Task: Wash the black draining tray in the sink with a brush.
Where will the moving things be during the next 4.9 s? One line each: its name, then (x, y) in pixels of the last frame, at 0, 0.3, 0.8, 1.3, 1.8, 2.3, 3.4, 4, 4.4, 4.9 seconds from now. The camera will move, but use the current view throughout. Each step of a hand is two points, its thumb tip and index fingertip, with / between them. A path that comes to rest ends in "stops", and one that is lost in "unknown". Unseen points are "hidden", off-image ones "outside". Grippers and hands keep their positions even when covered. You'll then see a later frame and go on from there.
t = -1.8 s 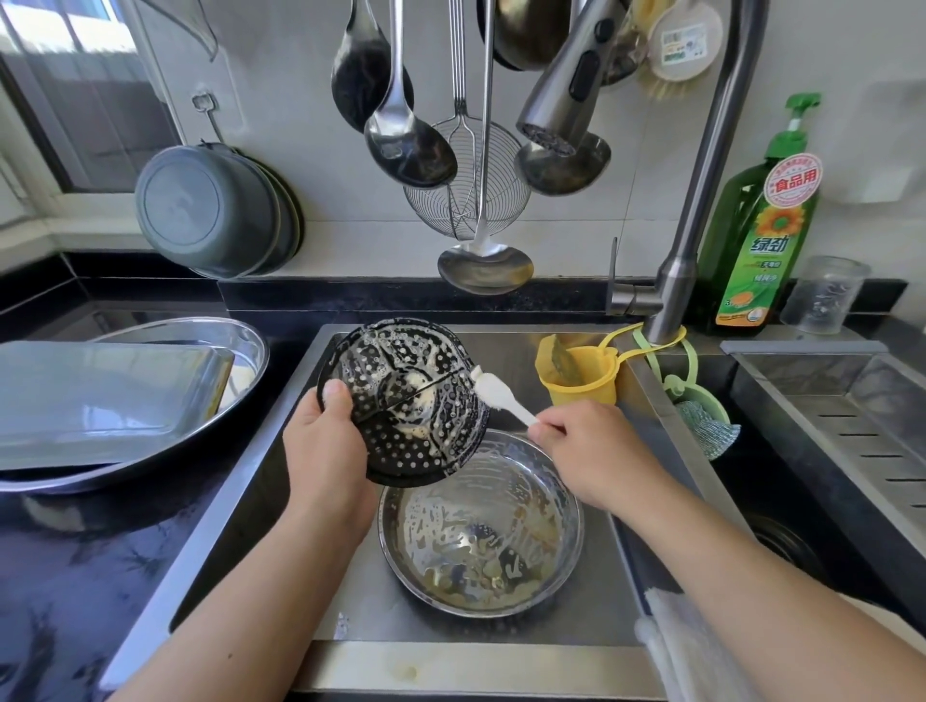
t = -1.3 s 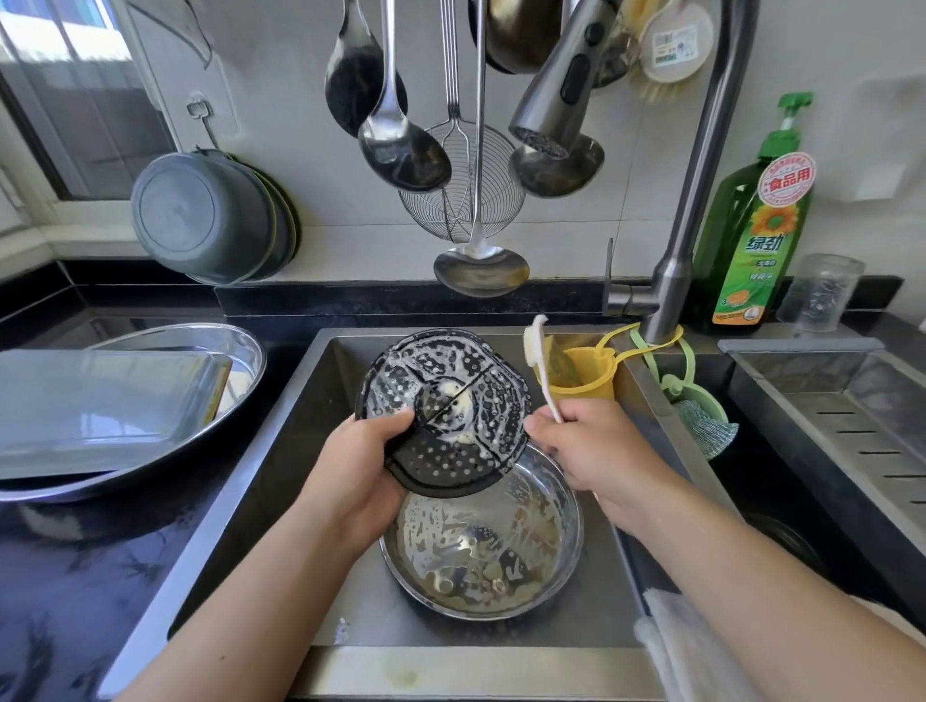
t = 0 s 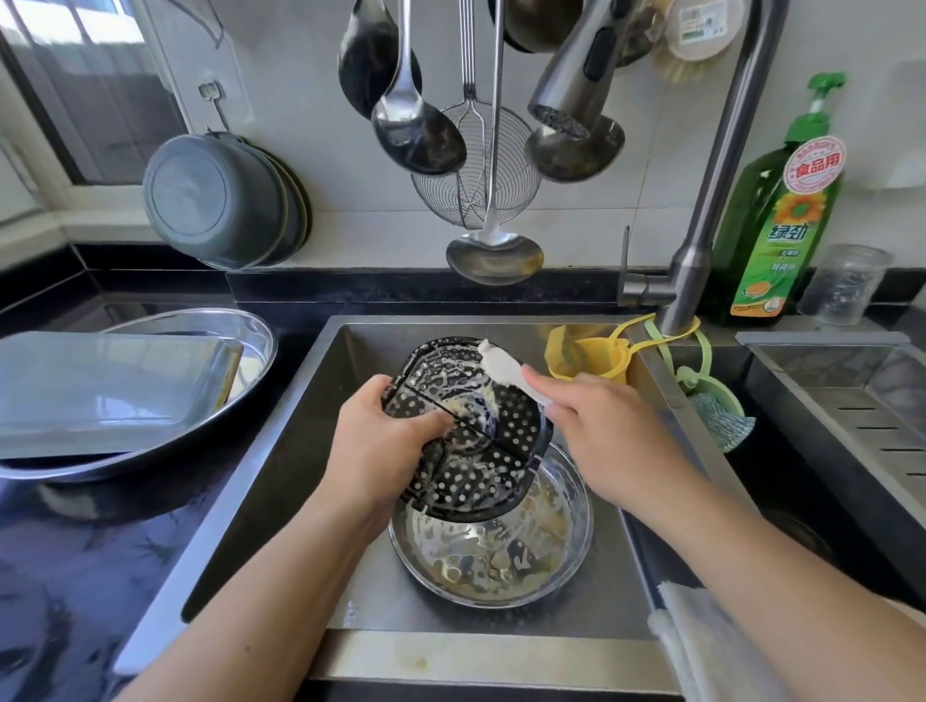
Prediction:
black perforated round draining tray: (466, 427) (454, 420) (429, 413) (425, 408) (419, 401) (437, 413) (452, 429) (466, 443) (448, 425) (443, 410)
small white cleaning brush: (527, 386) (521, 395) (495, 431) (508, 424) (526, 408) (520, 449) (548, 402) (549, 465) (534, 435) (527, 428)
left hand: (451, 423)/(424, 402) (442, 416)/(415, 399) (420, 409)/(393, 394) (413, 404)/(388, 382) (410, 401)/(386, 376) (426, 413)/(405, 386) (437, 422)/(426, 390) (449, 431)/(443, 412) (432, 426)/(420, 393) (426, 405)/(410, 379)
right hand: (549, 400)/(520, 359) (543, 406)/(516, 365) (522, 436)/(483, 409) (530, 428)/(495, 399) (544, 418)/(518, 391) (544, 457)/(558, 490) (565, 407)/(589, 445) (565, 457)/(585, 483) (548, 430)/(578, 467) (535, 425)/(568, 465)

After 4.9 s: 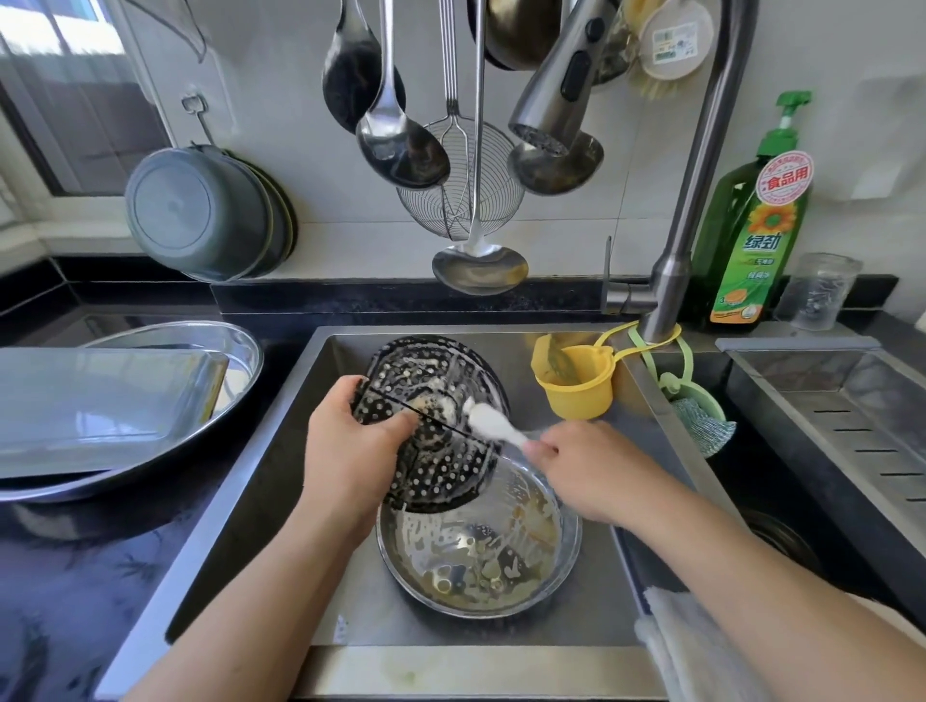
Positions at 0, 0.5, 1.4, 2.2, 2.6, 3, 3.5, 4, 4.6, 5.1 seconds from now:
black perforated round draining tray: (431, 421) (436, 417) (448, 430) (476, 418) (433, 438) (420, 434) (450, 441) (461, 443) (462, 446) (455, 435)
small white cleaning brush: (515, 437) (500, 443) (568, 396) (581, 413) (575, 408) (549, 391) (494, 402) (523, 402) (529, 413) (494, 417)
left hand: (415, 417)/(398, 391) (377, 393)/(404, 397) (396, 456)/(415, 409) (430, 426)/(437, 405) (411, 404)/(413, 413) (411, 446)/(407, 408) (434, 452)/(435, 415) (445, 455)/(451, 408) (446, 459)/(452, 406) (440, 451)/(443, 398)
right hand: (523, 435)/(556, 473) (510, 440)/(547, 472) (551, 418)/(547, 428) (555, 434)/(559, 445) (556, 411)/(560, 444) (545, 418)/(530, 384) (525, 419)/(515, 448) (557, 405)/(557, 433) (555, 410)/(581, 446) (527, 428)/(543, 465)

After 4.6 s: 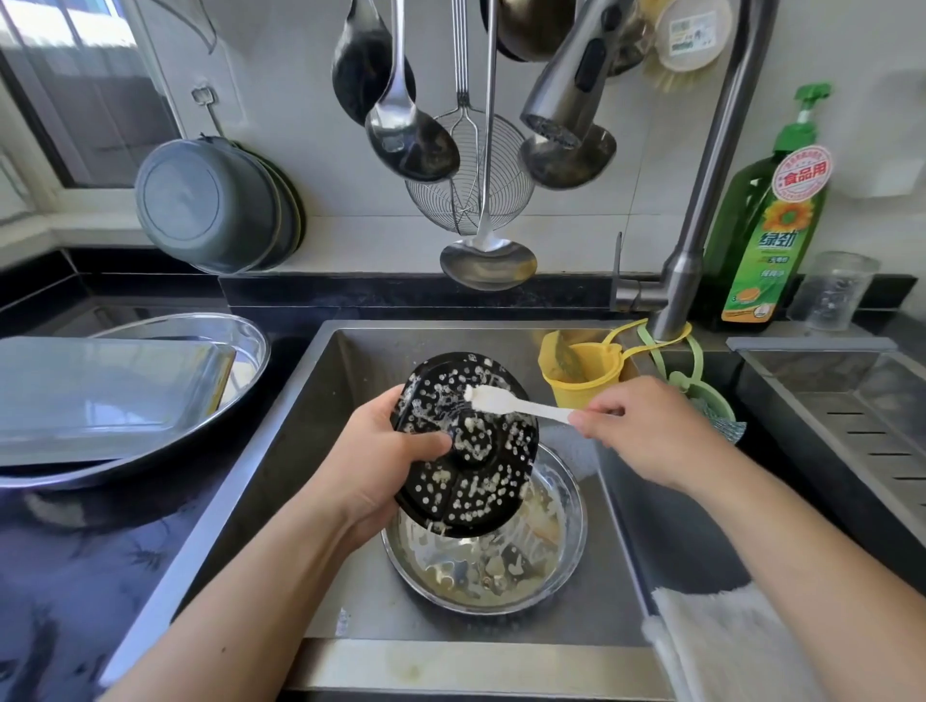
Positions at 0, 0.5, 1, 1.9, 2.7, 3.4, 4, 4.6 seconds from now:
black perforated round draining tray: (467, 441) (460, 430) (437, 404) (445, 397) (481, 435) (463, 435) (470, 429) (467, 421)
small white cleaning brush: (535, 410) (499, 413) (521, 418) (522, 400) (473, 434) (487, 413) (515, 384) (532, 378)
left hand: (451, 454)/(457, 401) (445, 446)/(448, 393) (420, 416)/(423, 371) (398, 384)/(423, 362) (456, 467)/(469, 431) (445, 454)/(467, 426) (453, 449)/(467, 414) (448, 440)/(460, 402)
right hand: (562, 407)/(587, 443) (533, 424)/(549, 462) (550, 424)/(567, 463) (554, 405)/(577, 449) (505, 432)/(536, 476) (520, 416)/(543, 467) (539, 397)/(554, 449) (555, 389)/(565, 439)

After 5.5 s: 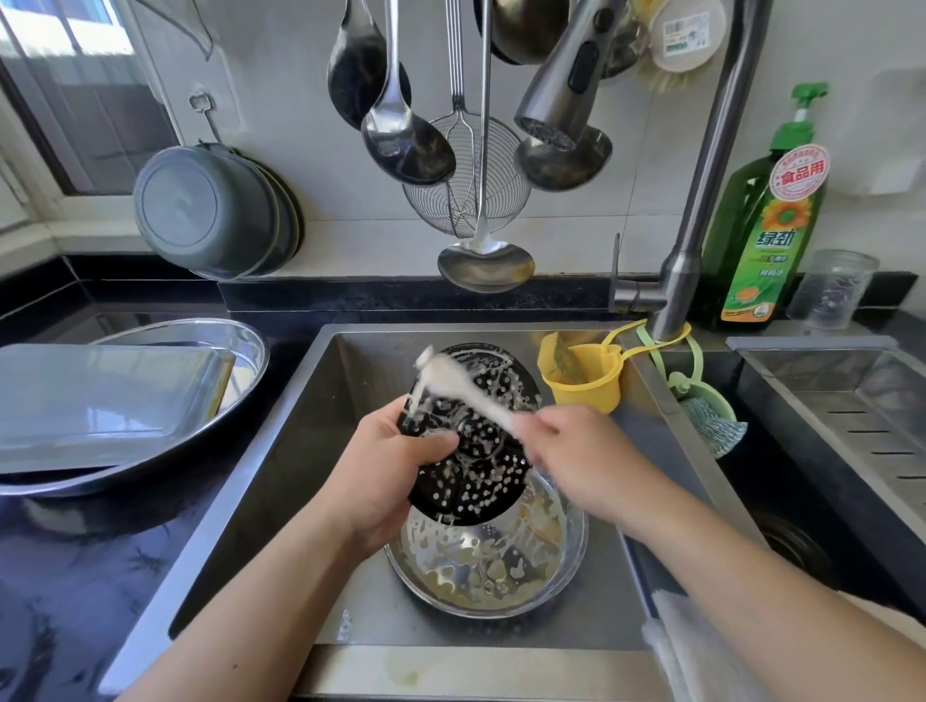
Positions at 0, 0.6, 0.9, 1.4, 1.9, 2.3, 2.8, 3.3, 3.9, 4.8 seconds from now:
black perforated round draining tray: (470, 433) (460, 437) (463, 439) (460, 421) (459, 424) (450, 425) (461, 432) (420, 401) (436, 413) (443, 420)
small white cleaning brush: (486, 404) (473, 425) (470, 428) (520, 398) (500, 405) (533, 382) (540, 388) (541, 403) (537, 394) (510, 411)
left hand: (453, 449)/(463, 420) (444, 451)/(460, 426) (445, 451)/(459, 428) (440, 435)/(446, 396) (439, 433)/(444, 399) (430, 422)/(434, 397) (436, 427)/(440, 403) (404, 404)/(406, 377) (418, 411)/(422, 387) (420, 414)/(426, 394)
right hand: (515, 412)/(534, 462) (504, 428)/(535, 477) (500, 433)/(529, 483) (539, 403)/(557, 453) (527, 410)/(548, 459) (559, 390)/(572, 438) (556, 399)/(574, 440) (559, 407)/(578, 449) (557, 404)/(574, 448) (541, 415)/(566, 461)

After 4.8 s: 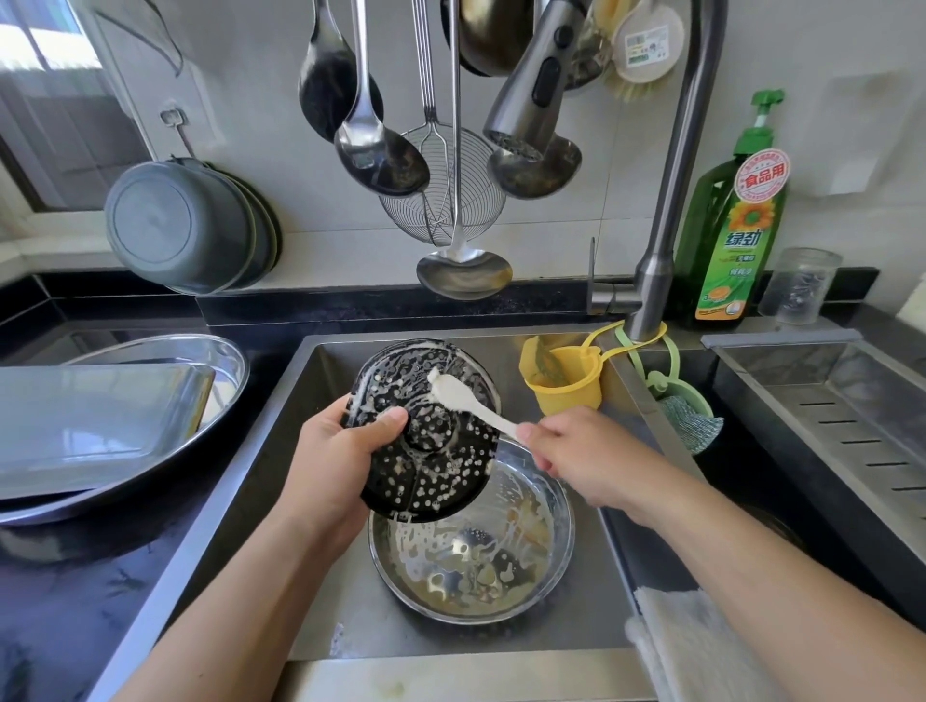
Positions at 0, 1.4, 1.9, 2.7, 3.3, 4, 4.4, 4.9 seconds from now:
black perforated round draining tray: (425, 428) (399, 409) (394, 406) (410, 417) (401, 410) (409, 407) (409, 406) (417, 413)
small white cleaning brush: (491, 417) (489, 413) (482, 416) (478, 419) (494, 412) (462, 427) (466, 416) (454, 439)
left hand: (402, 423)/(408, 403) (373, 407)/(375, 384) (369, 406)/(372, 383) (387, 412)/(389, 390) (375, 409)/(380, 388) (376, 401)/(394, 386) (373, 396)/(399, 383) (380, 398)/(409, 388)
right hand: (521, 419)/(546, 464) (514, 415)/(531, 466) (514, 420)/(528, 469) (509, 429)/(523, 475) (518, 418)/(533, 465) (491, 434)/(509, 484) (492, 424)/(508, 474) (484, 440)/(504, 488)

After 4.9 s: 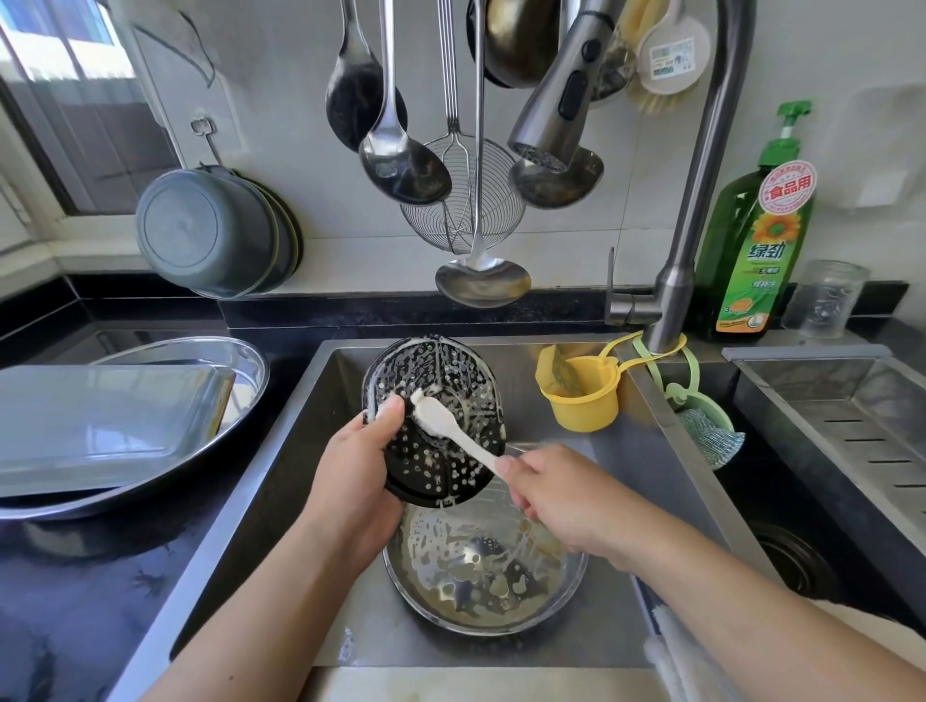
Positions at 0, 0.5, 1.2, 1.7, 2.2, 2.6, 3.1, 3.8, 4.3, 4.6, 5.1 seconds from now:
black perforated round draining tray: (434, 420) (384, 400) (424, 392) (436, 388) (476, 420) (461, 410) (405, 380) (399, 372) (390, 372) (413, 379) (430, 385)
small white cleaning brush: (472, 447) (515, 398) (461, 441) (447, 474) (483, 407) (468, 426) (472, 444) (465, 462) (504, 441) (483, 437) (466, 455)
left hand: (399, 404)/(427, 395) (359, 412)/(372, 400) (370, 385)/(420, 379) (374, 375)/(417, 362) (412, 388)/(467, 390) (412, 389)/(455, 381) (356, 383)/(396, 365) (342, 384)/(379, 364) (342, 383)/(377, 360) (359, 389)/(395, 365) (377, 386)/(414, 369)
right hand: (501, 449)/(521, 498) (540, 408)/(551, 460) (488, 444)/(515, 493) (475, 475)/(503, 528) (509, 411)/(525, 468) (492, 435)/(512, 493) (497, 445)/(519, 499) (495, 454)/(530, 501) (529, 434)/(563, 479) (514, 436)/(545, 485) (492, 450)/(526, 503)

